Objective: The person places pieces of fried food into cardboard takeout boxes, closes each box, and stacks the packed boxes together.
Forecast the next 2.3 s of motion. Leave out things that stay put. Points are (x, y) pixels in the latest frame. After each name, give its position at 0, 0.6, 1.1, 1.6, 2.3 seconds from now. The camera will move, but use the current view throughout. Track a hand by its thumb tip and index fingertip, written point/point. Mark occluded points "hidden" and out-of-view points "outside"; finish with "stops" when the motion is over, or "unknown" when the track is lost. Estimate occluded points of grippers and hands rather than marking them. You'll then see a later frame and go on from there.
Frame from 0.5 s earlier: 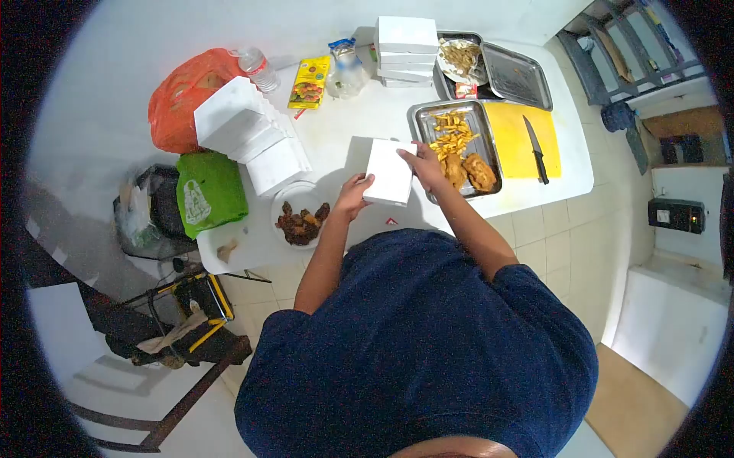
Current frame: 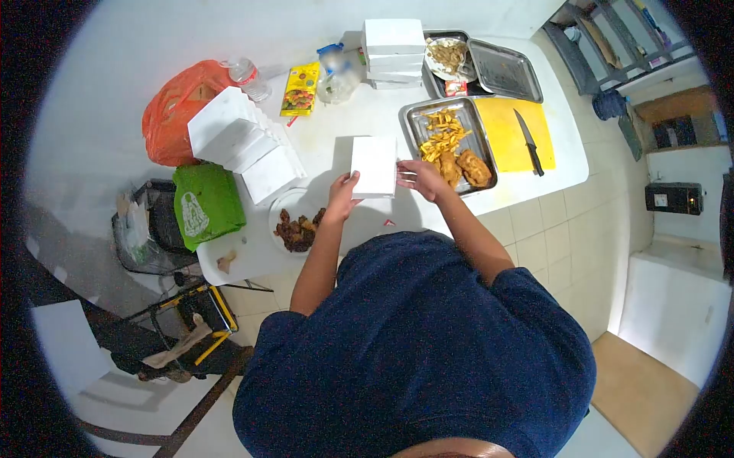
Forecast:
white cardboard takeout box: (374, 166) (389, 168) stops
left hand: (357, 172)/(356, 174) (392, 199)/(367, 159) (385, 199)/(375, 159) (383, 197)/(378, 159) (375, 190)/(374, 161)
right hand: (404, 163)/(397, 165) (395, 185)/(396, 183) (396, 185)/(396, 186) (394, 169)/(394, 181) (422, 152)/(399, 170)

